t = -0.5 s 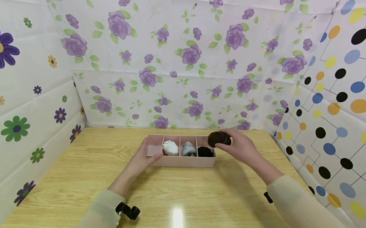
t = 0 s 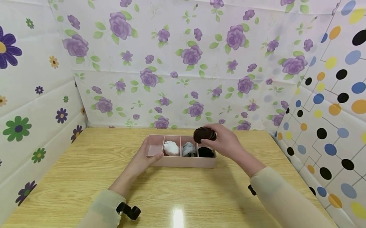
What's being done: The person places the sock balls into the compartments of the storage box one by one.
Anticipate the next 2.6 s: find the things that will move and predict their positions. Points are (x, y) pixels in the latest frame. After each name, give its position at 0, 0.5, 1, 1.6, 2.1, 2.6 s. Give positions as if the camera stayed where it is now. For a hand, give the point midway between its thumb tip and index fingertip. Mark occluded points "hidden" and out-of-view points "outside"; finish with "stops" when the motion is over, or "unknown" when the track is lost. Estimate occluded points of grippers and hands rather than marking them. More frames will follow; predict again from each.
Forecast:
dark brown sock ball: (204, 135) (192, 132) (181, 132) (171, 135) (161, 139) (157, 145)
right hand: (200, 134) (188, 131) (178, 131) (169, 134) (161, 136) (156, 141)

